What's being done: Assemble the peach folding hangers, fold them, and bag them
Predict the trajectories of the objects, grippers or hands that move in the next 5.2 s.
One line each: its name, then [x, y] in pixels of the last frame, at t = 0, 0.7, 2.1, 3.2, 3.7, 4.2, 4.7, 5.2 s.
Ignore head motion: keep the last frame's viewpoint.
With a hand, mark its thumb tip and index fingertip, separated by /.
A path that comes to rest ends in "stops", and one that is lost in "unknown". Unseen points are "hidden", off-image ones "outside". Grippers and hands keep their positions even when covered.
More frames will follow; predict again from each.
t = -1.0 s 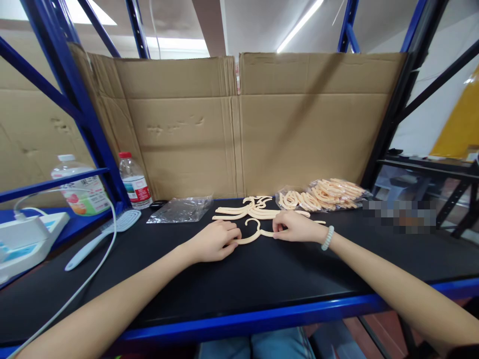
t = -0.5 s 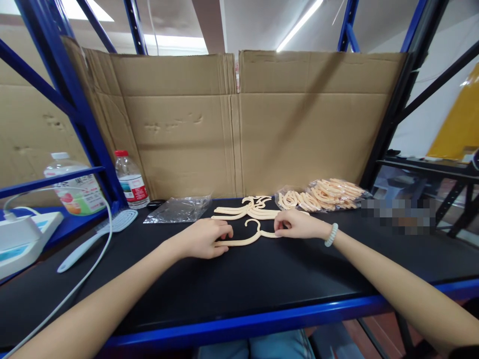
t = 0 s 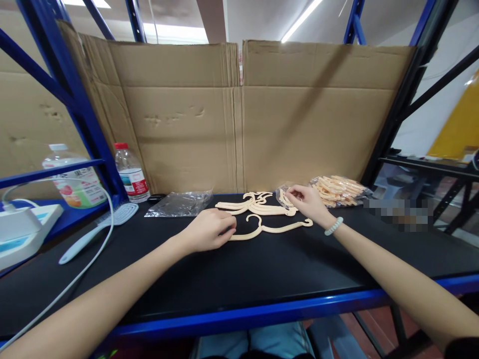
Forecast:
peach folding hanger: [254, 207] [254, 207] [254, 207] [254, 207] [254, 207] [254, 207] [249, 199] [266, 188]
small peach hanger end piece: hidden hidden [261, 197] [263, 196] [238, 219] [223, 210] [206, 199] [206, 194]
left hand: [233, 230]/[232, 233] [250, 257]/[248, 261] [248, 258]/[249, 261] [249, 245]/[249, 242] [251, 227]/[242, 230] [243, 216]/[237, 218] [228, 204]/[223, 203] [226, 206]/[219, 204]
right hand: [288, 194]/[287, 199] [289, 193]/[286, 198] [264, 200]/[262, 203] [264, 206]/[263, 201] [253, 230]/[247, 228] [277, 206]/[273, 206] [274, 208]/[275, 209] [289, 200]/[289, 199]

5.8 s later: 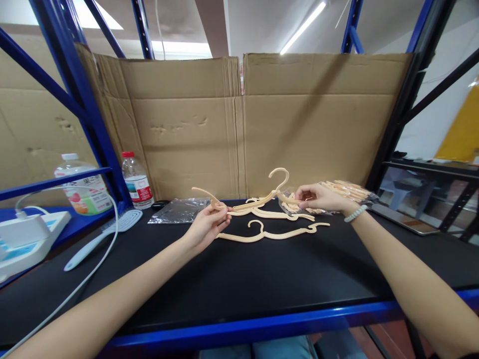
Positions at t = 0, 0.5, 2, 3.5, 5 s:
peach folding hanger: [275, 192] [276, 194] [274, 199] [258, 202] [264, 232]
small peach hanger end piece: [210, 196] [209, 208] [214, 212] [195, 241] [201, 230]
left hand: [230, 210]/[225, 209] [230, 211]/[225, 212] [231, 223]/[223, 222] [242, 231]/[246, 218] [239, 241]/[242, 244]
right hand: [297, 208]/[299, 204] [298, 208]/[299, 203] [295, 210]/[295, 205] [287, 217]/[285, 216] [295, 242]/[289, 231]

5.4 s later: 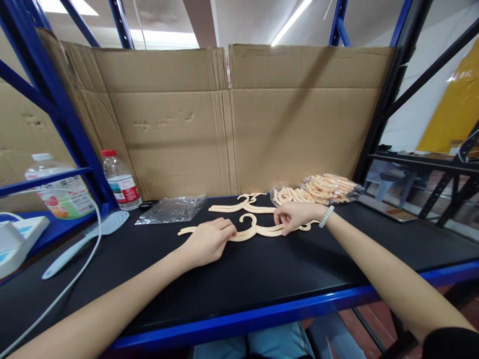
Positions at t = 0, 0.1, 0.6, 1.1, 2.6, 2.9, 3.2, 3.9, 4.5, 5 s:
small peach hanger end piece: hidden hidden hidden hidden [253, 198] [253, 197] [259, 193] [221, 218] [212, 212] [212, 209]
left hand: [226, 236]/[233, 239] [226, 234]/[235, 238] [230, 231]/[237, 234] [230, 233]/[237, 234] [231, 237]/[239, 238] [232, 237]/[238, 238] [231, 237]/[239, 239] [239, 223]/[240, 223] [229, 217]/[227, 221] [233, 219]/[229, 221]
right hand: [284, 236]/[280, 228] [284, 235]/[281, 227] [285, 229]/[282, 224] [281, 223]/[279, 217] [253, 200]/[254, 203] [257, 199]/[256, 202] [260, 193]/[258, 194] [236, 226]/[244, 226] [272, 201]/[266, 202] [262, 210]/[262, 212]

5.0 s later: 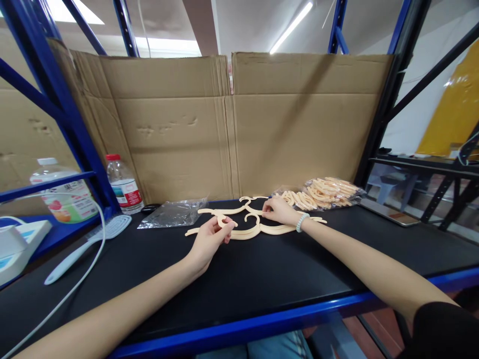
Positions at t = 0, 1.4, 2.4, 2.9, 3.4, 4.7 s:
peach folding hanger: [248, 207] [269, 203] [266, 212] [265, 213] [260, 201] [259, 223]
small peach hanger end piece: [216, 213] [201, 214] [206, 217] [204, 217] [193, 221] [200, 229]
left hand: [237, 223]/[232, 226] [220, 222]/[216, 224] [223, 230]/[215, 230] [223, 238]/[211, 231] [216, 225]/[210, 224] [227, 246]/[238, 244]
right hand: [264, 214]/[265, 215] [283, 214]/[284, 219] [284, 217]/[283, 220] [284, 220]/[281, 221] [281, 217]/[280, 219] [287, 231]/[282, 227]

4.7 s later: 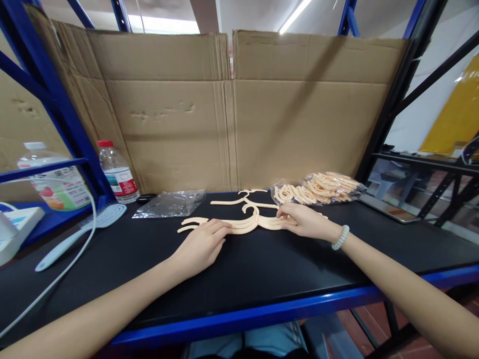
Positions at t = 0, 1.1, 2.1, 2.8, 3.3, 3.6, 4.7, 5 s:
left hand: [223, 238]/[234, 236] [221, 233]/[231, 225] [220, 231]/[229, 224] [219, 231]/[229, 224] [224, 239]/[237, 233] [226, 243]/[240, 241] [227, 245]/[238, 244] [227, 247]/[238, 246]
right hand: [284, 224]/[279, 221] [302, 221]/[297, 215] [302, 221]/[297, 215] [298, 209]/[297, 210] [299, 197]/[298, 202] [298, 198]/[298, 203] [259, 190]/[262, 187] [257, 192]/[259, 190]

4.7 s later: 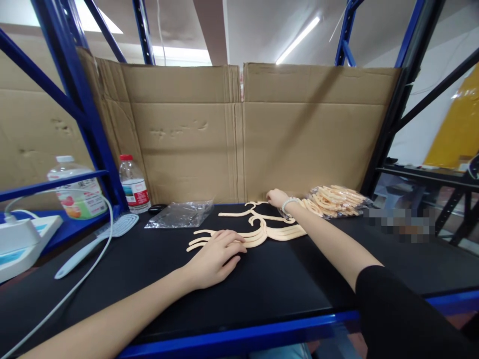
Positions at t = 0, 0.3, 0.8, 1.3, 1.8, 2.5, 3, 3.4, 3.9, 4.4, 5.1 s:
peach folding hanger: [253, 210] [253, 210] [253, 210] [253, 210] [253, 210] [250, 187] [267, 197] [267, 204] [264, 208] [262, 209] [261, 197]
small peach hanger end piece: [263, 202] [262, 203] [266, 198] [233, 228] [209, 224] [203, 223] [201, 216] [205, 216] [204, 218] [201, 217] [198, 217]
left hand: [237, 256]/[248, 256] [238, 259]/[248, 258] [240, 254]/[250, 252] [237, 234]/[240, 228] [232, 229]/[231, 227] [228, 226]/[225, 222] [221, 218]/[217, 220] [222, 223]/[216, 224] [220, 228]/[209, 228] [220, 231]/[208, 226] [219, 220]/[215, 218]
right hand: [266, 201]/[268, 199] [264, 204]/[266, 202] [273, 200]/[272, 200] [235, 219]/[234, 221] [267, 215]/[266, 218] [264, 202]/[264, 200] [285, 208]/[280, 205] [285, 209]/[280, 207] [285, 211]/[278, 210] stops

